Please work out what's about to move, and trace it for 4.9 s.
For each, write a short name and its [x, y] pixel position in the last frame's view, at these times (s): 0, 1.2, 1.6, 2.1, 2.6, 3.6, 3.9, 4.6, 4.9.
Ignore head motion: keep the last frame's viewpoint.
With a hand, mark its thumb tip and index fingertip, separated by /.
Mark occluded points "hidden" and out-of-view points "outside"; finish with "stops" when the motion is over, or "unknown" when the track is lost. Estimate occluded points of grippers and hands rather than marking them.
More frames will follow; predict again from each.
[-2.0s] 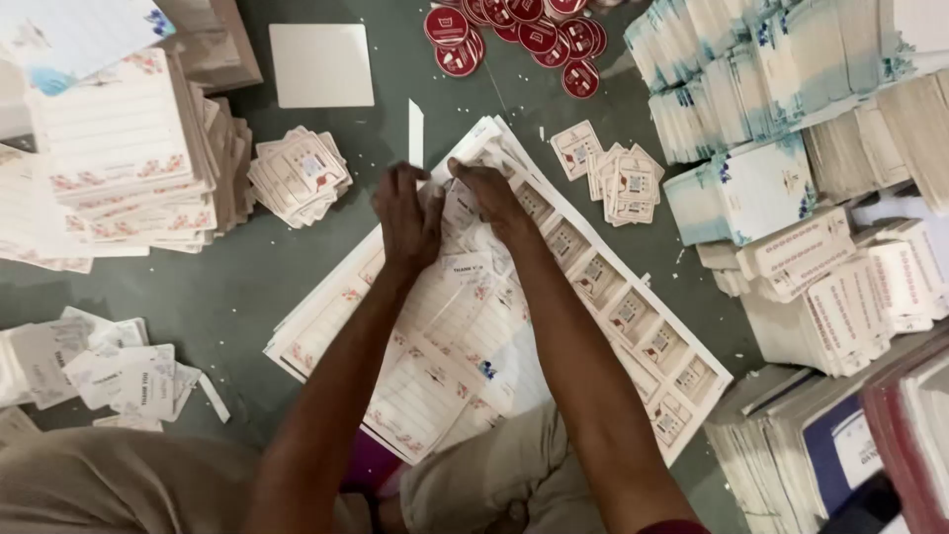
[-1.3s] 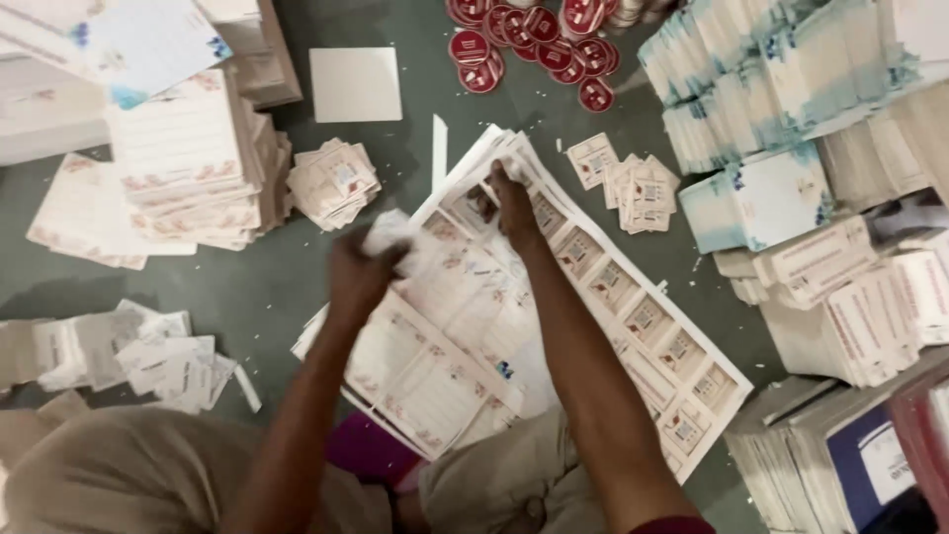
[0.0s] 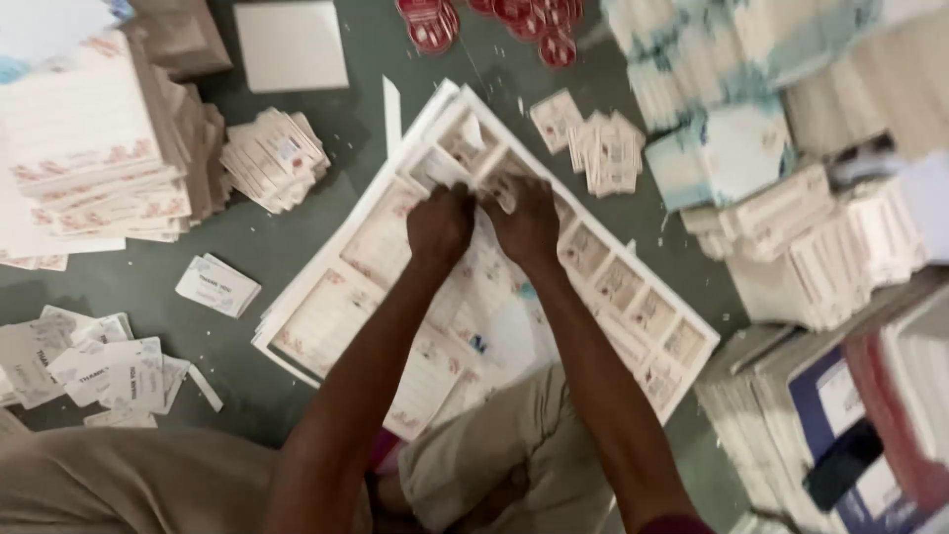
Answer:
bunch of white thank-you cards: hidden hidden [475, 208] [225, 281] [214, 286] stops
left hand: [470, 199]/[458, 202] [491, 219]/[470, 197] [484, 223]/[469, 227] [234, 288]/[217, 285] [474, 268]/[463, 237] [510, 228]/[504, 227] [508, 229]/[504, 223] [527, 245]/[520, 228] [522, 248]/[506, 255]
right hand: [483, 197]/[505, 175] [467, 177]/[472, 187] [466, 162]/[463, 178] [476, 168]/[483, 180] [495, 147]/[477, 165] [513, 213]/[518, 235] [512, 202]/[521, 230] [513, 201]/[509, 222] [510, 204]/[511, 224]

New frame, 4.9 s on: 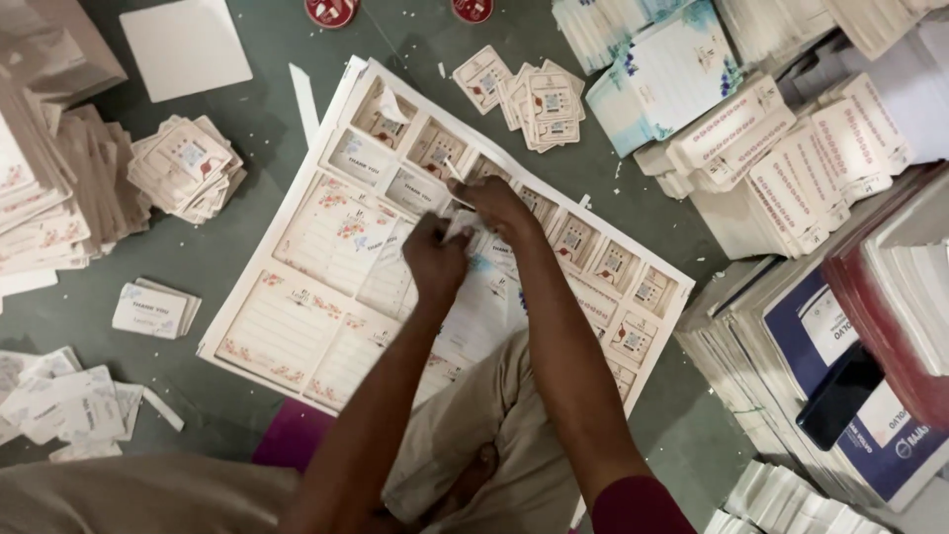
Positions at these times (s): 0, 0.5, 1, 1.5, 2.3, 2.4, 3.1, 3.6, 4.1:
bunch of white thank-you cards: [463, 228] [139, 306] [160, 320] stops
left hand: [466, 225]/[448, 235] [136, 303]/[115, 316] [366, 288]/[351, 266] [350, 164]/[330, 151] [353, 157]/[327, 146] [349, 156]/[329, 148] [340, 153]/[324, 145] [339, 147]/[323, 142] [356, 153]/[349, 151]
right hand: [449, 181]/[459, 202] [441, 167]/[451, 189] [468, 169]/[488, 206] [457, 175]/[478, 189] [371, 166]/[373, 128] [375, 161]/[376, 123] [345, 139]/[364, 134] [361, 134]/[360, 149] [389, 112]/[377, 143]

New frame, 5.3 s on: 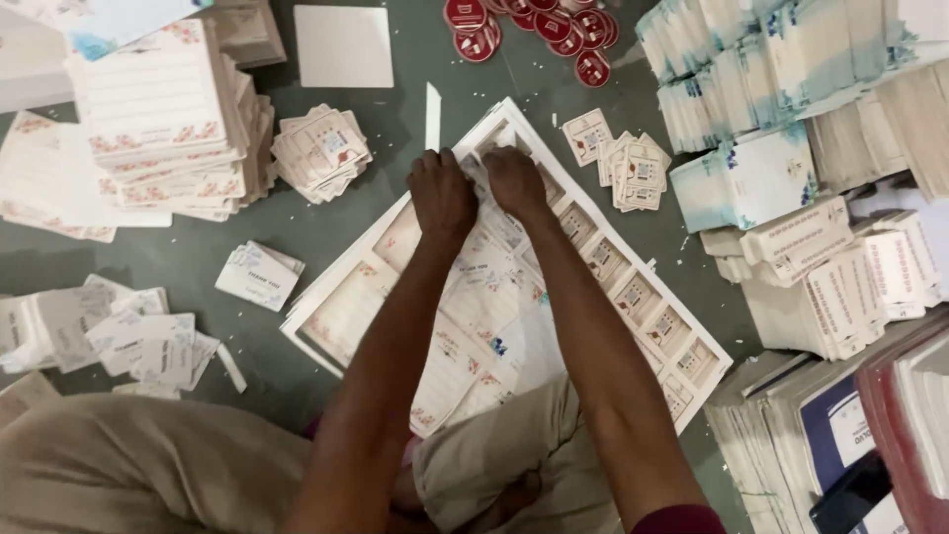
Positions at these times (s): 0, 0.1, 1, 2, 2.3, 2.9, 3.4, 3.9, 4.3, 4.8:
bunch of white thank-you cards: hidden hidden [474, 178] [249, 262] stops
bunch of white thank-you cards: hidden hidden hidden hidden hidden hidden hidden hidden [475, 164] [398, 227]
left hand: [475, 179]/[454, 159] [456, 171]/[447, 159] [455, 154]/[445, 147] [264, 260]/[229, 250] [348, 245]/[315, 220] [462, 162]/[450, 157] [467, 161]/[453, 159] [467, 150]/[454, 150] [487, 167]/[468, 159] [397, 227]/[383, 224]
right hand: [490, 161]/[489, 161] [490, 155]/[489, 156] [466, 129]/[475, 160] [468, 142]/[466, 147] [474, 139]/[475, 151] [487, 150]/[485, 149] [477, 140]/[476, 149] [467, 131]/[466, 159] [467, 132]/[472, 159] [473, 140]/[469, 154]

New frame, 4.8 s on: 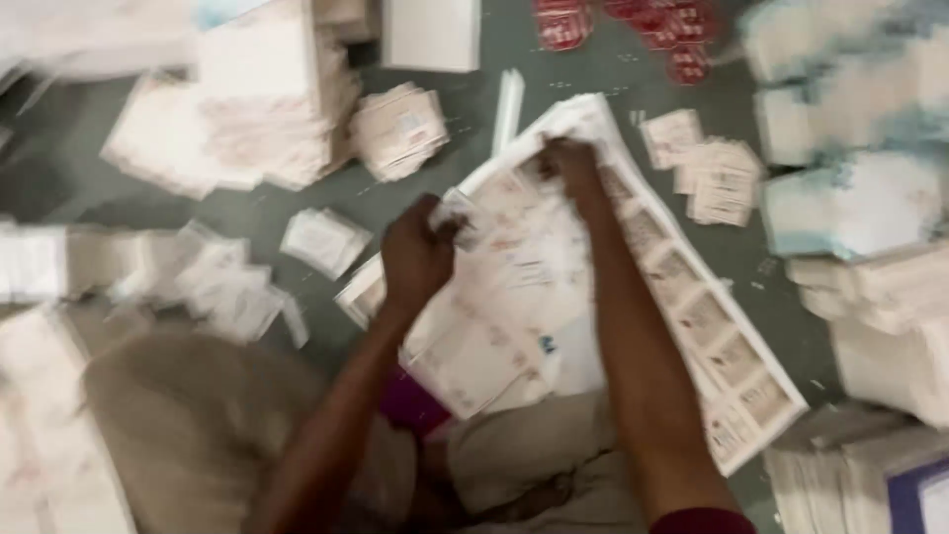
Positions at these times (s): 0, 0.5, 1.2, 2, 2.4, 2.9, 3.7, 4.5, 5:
stack of large die-cut printed sheets: [566, 304] [560, 295] [551, 292] [553, 293] [554, 294] [556, 295] [565, 304] [567, 293] [560, 295]
bunch of white thank-you cards: [457, 217] [297, 237] [313, 235] [313, 235] [313, 235] [313, 235] hidden hidden hidden
bunch of white thank-you cards: hidden hidden hidden hidden [536, 175] [551, 170] [398, 207] [322, 241] [322, 241]
left hand: [456, 216]/[443, 213] [369, 235]/[341, 206] [528, 156]/[519, 148] [538, 155]/[520, 143] [552, 167]/[527, 141] [547, 181]/[538, 180] [392, 194]/[398, 190] [554, 182]/[535, 138] [536, 160]/[524, 151]
right hand: [544, 139]/[537, 153] [551, 132]/[542, 146] [545, 132]/[551, 148] [546, 128]/[557, 143] [543, 131]/[547, 157] [571, 122]/[552, 129] [559, 121]/[540, 142] [570, 133]/[553, 145] [558, 152]/[549, 159]

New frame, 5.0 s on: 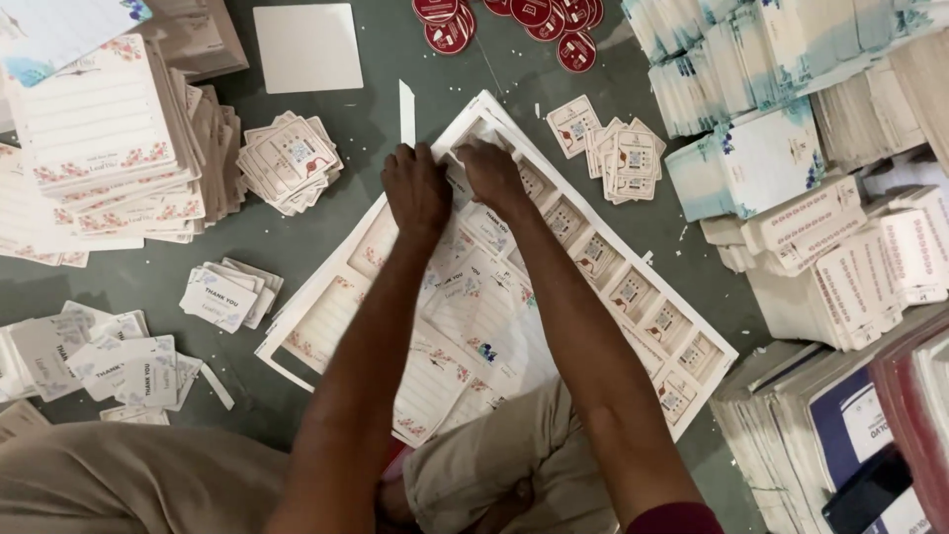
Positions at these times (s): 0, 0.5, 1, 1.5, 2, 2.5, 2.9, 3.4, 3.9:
stack of large die-cut printed sheets: [495, 297] [496, 294] [492, 297] [492, 298] [494, 300] [499, 294] [521, 281] [500, 299] [512, 313]
bunch of white thank-you cards: hidden hidden hidden hidden [452, 189] [469, 178] [388, 214] [195, 303] [223, 301]
left hand: [443, 164]/[428, 158] [443, 168]/[424, 159] [445, 160]/[426, 159] [446, 162]/[425, 155] [445, 161]/[422, 156] [457, 192]/[468, 185] [373, 211]/[383, 187] [290, 297]/[280, 272] [442, 169]/[425, 161]
right hand: [464, 152]/[459, 160] [444, 150]/[460, 159] [441, 147]/[467, 159] [441, 137]/[458, 174] [450, 135]/[450, 158] [479, 116]/[474, 118] [464, 101]/[438, 132] [453, 129]/[450, 147] [459, 158]/[453, 142]

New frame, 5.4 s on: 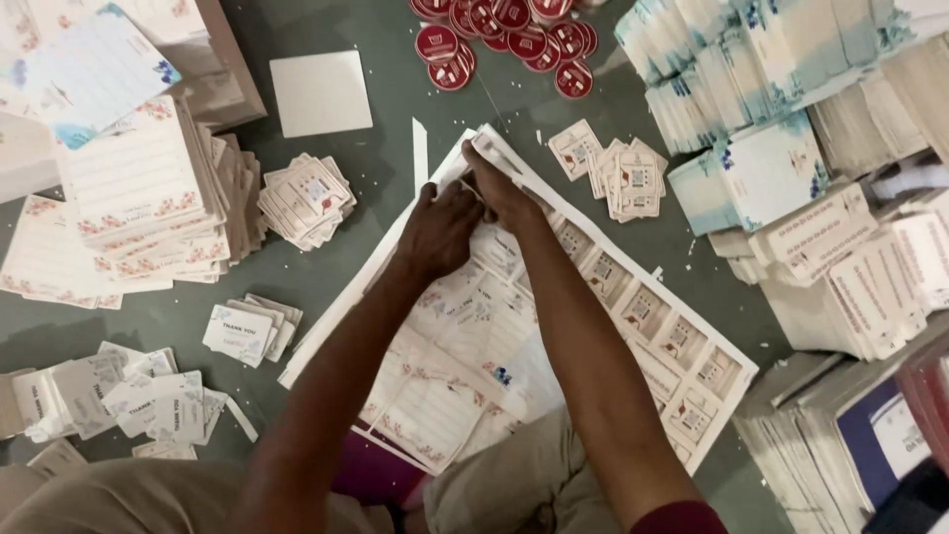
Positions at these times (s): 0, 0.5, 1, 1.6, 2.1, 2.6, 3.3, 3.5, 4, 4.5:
bunch of white thank-you cards: hidden [470, 188] [237, 351] [272, 350] [281, 344] [255, 339] stops
left hand: [466, 226]/[478, 213] [466, 177]/[458, 157] [387, 379]/[379, 350] [259, 336]/[267, 317] [250, 370]/[263, 308] [339, 398]/[347, 361] [503, 231]/[493, 239] [492, 229]/[484, 237] [506, 225]/[497, 226] [507, 229]/[498, 232]
right hand: [468, 141]/[459, 181] [489, 141]/[472, 162] [447, 186]/[462, 195] [442, 181]/[461, 175] [453, 194]/[468, 189] [480, 197]/[486, 189] [546, 266]/[561, 257] [557, 267]/[561, 261] [570, 266]/[586, 236] [523, 228]/[525, 211]

